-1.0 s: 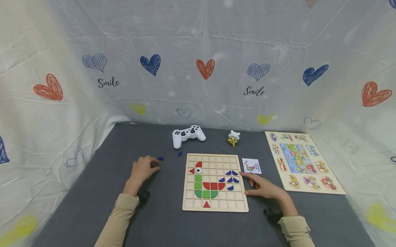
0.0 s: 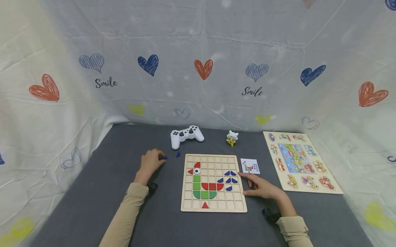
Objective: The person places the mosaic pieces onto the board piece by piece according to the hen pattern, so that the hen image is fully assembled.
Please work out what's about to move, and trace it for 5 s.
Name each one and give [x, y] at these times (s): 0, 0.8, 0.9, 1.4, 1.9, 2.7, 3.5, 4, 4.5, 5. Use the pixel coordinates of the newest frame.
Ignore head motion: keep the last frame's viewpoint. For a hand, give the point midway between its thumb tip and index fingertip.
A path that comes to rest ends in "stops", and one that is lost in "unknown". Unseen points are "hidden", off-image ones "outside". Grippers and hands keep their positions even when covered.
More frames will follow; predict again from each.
blue mosaic piece: [165, 158] [178, 163] [180, 163] [194, 167] [208, 171] [227, 181] [237, 188] stops
left hand: [163, 159] [178, 165] [181, 166] [195, 170] [209, 174] [229, 183] [237, 189] [236, 192] [233, 189] [219, 182]

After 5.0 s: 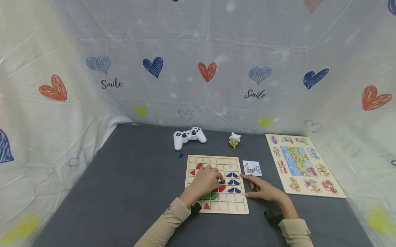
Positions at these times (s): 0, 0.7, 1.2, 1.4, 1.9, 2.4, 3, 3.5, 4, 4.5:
blue mosaic piece: [181, 155] [181, 155] [181, 155] [181, 155] [181, 155] [182, 157] [186, 158] [194, 162] [204, 167] [214, 173]
left hand: [221, 183] [191, 171] [178, 165] [177, 163] [179, 158] [181, 158] [186, 159] [195, 164] [206, 169] [215, 175]

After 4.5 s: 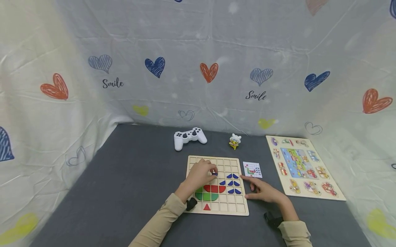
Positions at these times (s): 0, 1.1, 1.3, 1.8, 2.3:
blue mosaic piece: [215, 174] [236, 194] [238, 196] [239, 199] [239, 200]
left hand: [216, 176] [238, 197] [240, 200] [241, 204] [238, 200]

